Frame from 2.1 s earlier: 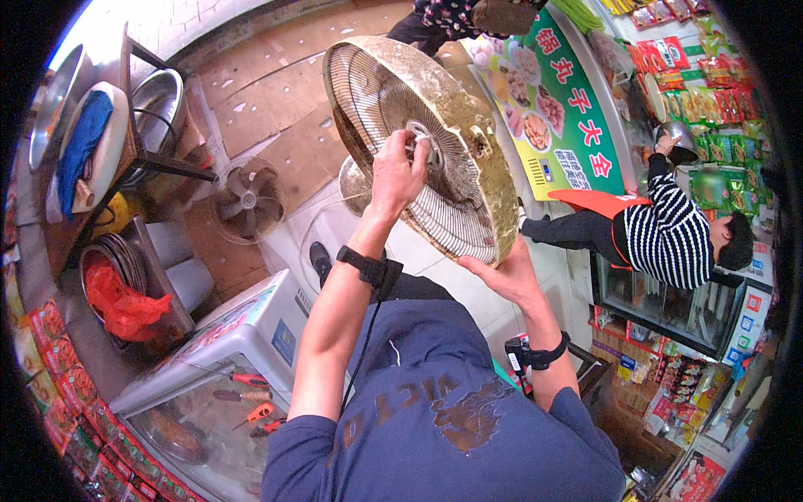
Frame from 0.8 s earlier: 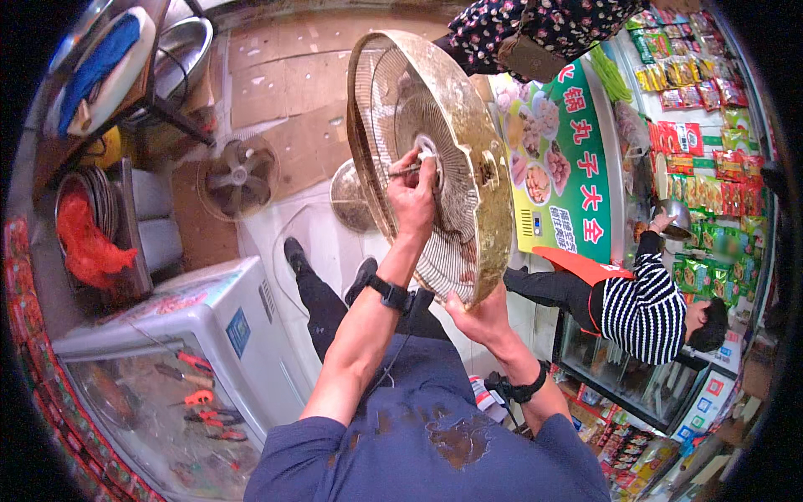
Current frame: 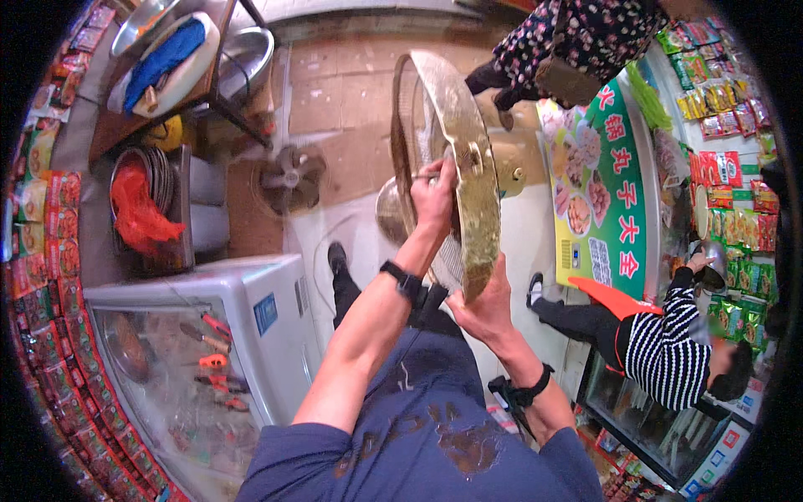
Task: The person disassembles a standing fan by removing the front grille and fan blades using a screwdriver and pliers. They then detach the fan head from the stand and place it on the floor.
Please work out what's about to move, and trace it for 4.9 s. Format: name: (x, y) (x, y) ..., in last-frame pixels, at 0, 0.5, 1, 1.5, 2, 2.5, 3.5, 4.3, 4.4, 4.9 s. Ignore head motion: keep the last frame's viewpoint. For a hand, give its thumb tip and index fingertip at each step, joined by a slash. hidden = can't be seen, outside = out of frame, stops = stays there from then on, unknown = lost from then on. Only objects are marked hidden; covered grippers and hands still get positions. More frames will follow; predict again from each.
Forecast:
large red and black pliers: (226, 383) (226, 383) (226, 383) (226, 383) (226, 383) (226, 383) (225, 377) (410, 191) (420, 191) (409, 174)
left hand: (447, 169)/(450, 169) (458, 188)/(438, 161) (458, 182)/(445, 161) (456, 179)/(443, 171) (449, 173)/(444, 174) (452, 180)/(438, 171) (225, 368)/(219, 377) (382, 211)/(390, 174) (387, 203)/(395, 168) (383, 198)/(388, 158)
right hand: (458, 288)/(482, 242) (473, 297)/(498, 245) (471, 299)/(487, 260) (475, 301)/(492, 260) (472, 300)/(490, 247) (478, 287)/(503, 248) (472, 279)/(498, 236) (484, 274)/(510, 243) stops

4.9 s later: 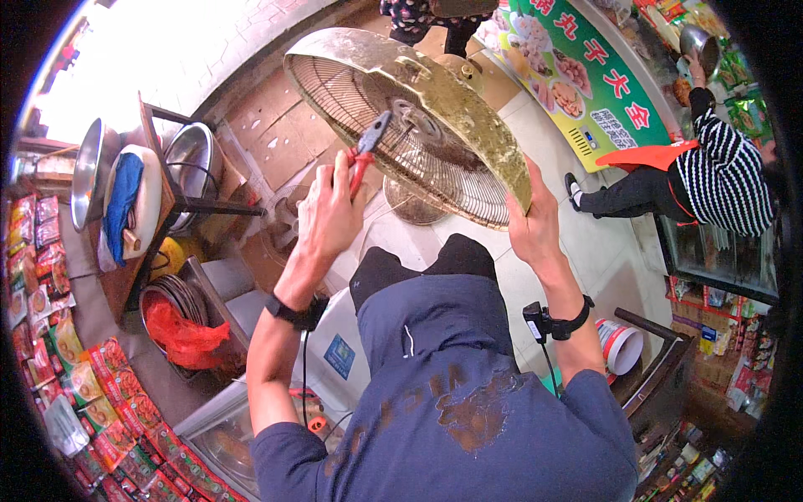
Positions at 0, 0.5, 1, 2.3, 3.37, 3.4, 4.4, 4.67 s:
dirty wire rear fan grille: (410, 125) (402, 130) (400, 122) (389, 113) (372, 154) (373, 155) (382, 153) (376, 162)
white plastic retaining nut: (409, 117) (409, 117) (409, 117) (409, 117) (409, 117) (409, 117) (407, 134) (404, 138)
large red and black pliers: (365, 148) (385, 152) (363, 142) (347, 135) (311, 378) (318, 391) (346, 435) (346, 435)
left hand: (367, 188)/(347, 150) (371, 186)/(353, 149) (367, 184)/(345, 144) (363, 178)/(345, 145) (329, 369)/(306, 369) (330, 379)/(309, 382) (415, 137)/(385, 132) (403, 135)/(410, 139)
right hand: (509, 196)/(512, 151) (512, 197)/(513, 154) (515, 197)/(518, 150) (525, 184)/(523, 159) (499, 203)/(506, 146) (498, 204)/(506, 144) (484, 219)/(485, 159) (487, 220)/(482, 161)

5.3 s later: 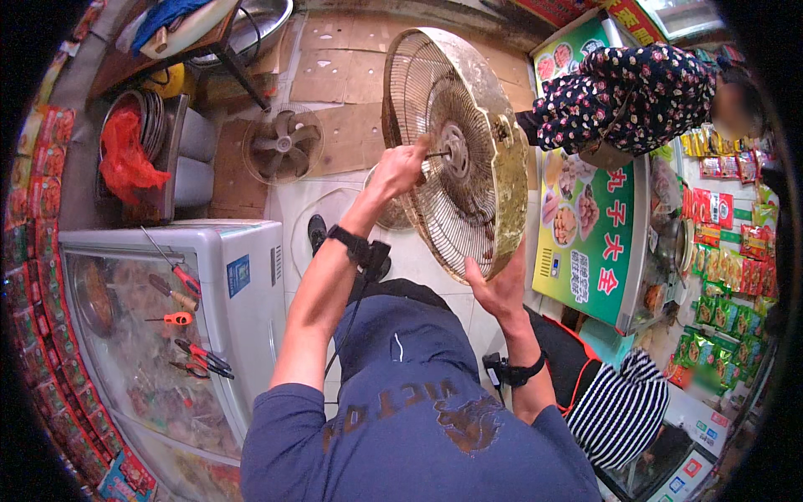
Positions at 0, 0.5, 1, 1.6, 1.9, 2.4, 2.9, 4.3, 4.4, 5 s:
dirty wire rear fan grille: (455, 153) (456, 156) (447, 156) (324, 177) (325, 184) (295, 148) (284, 146) stops
white plastic retaining nut: (448, 152) (450, 155) (446, 153) (314, 195) (308, 235) (304, 218) (285, 181) (299, 166) stops
fan stand with motor and round base: (391, 211) (391, 211) (391, 211) (391, 211) (391, 211) (391, 211) (391, 211) (391, 211) (391, 211) (430, 178)
left hand: (435, 134)/(432, 142) (429, 134)/(433, 143) (453, 162)/(439, 145) (307, 184)/(309, 182) (300, 224)/(302, 222) (289, 203)/(288, 196) (276, 170)/(276, 168) (357, 215)/(360, 205) (333, 221)/(337, 214) (276, 291)/(280, 287)
right hand: (469, 263)/(513, 214) (472, 262)/(522, 215) (490, 255)/(513, 217) (388, 209)/(394, 172) (366, 185)/(376, 173) (323, 162)/(327, 162) (319, 161)/(326, 163) (464, 209)/(496, 197) (455, 206)/(486, 192) (438, 182)/(456, 155)

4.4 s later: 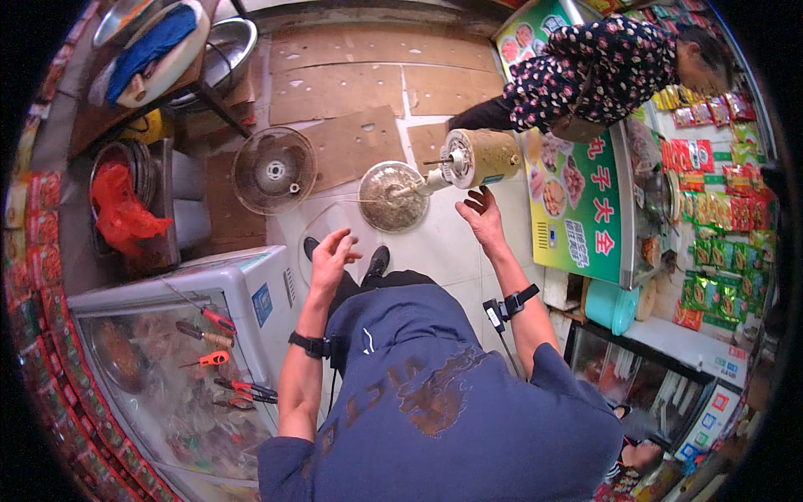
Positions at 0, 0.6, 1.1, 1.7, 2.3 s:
fan stand with motor and round base: (439, 176) (430, 179) (428, 179) (394, 188) (414, 154)
left hand: (347, 237)/(348, 229) (303, 312)/(304, 307) (307, 311)/(304, 306) (307, 296)/(311, 297) (310, 304)/(306, 298)
right hand: (456, 203)/(481, 185) (435, 183)/(447, 155) (427, 193)/(425, 173) (385, 207)/(379, 186) (410, 147)/(412, 134)

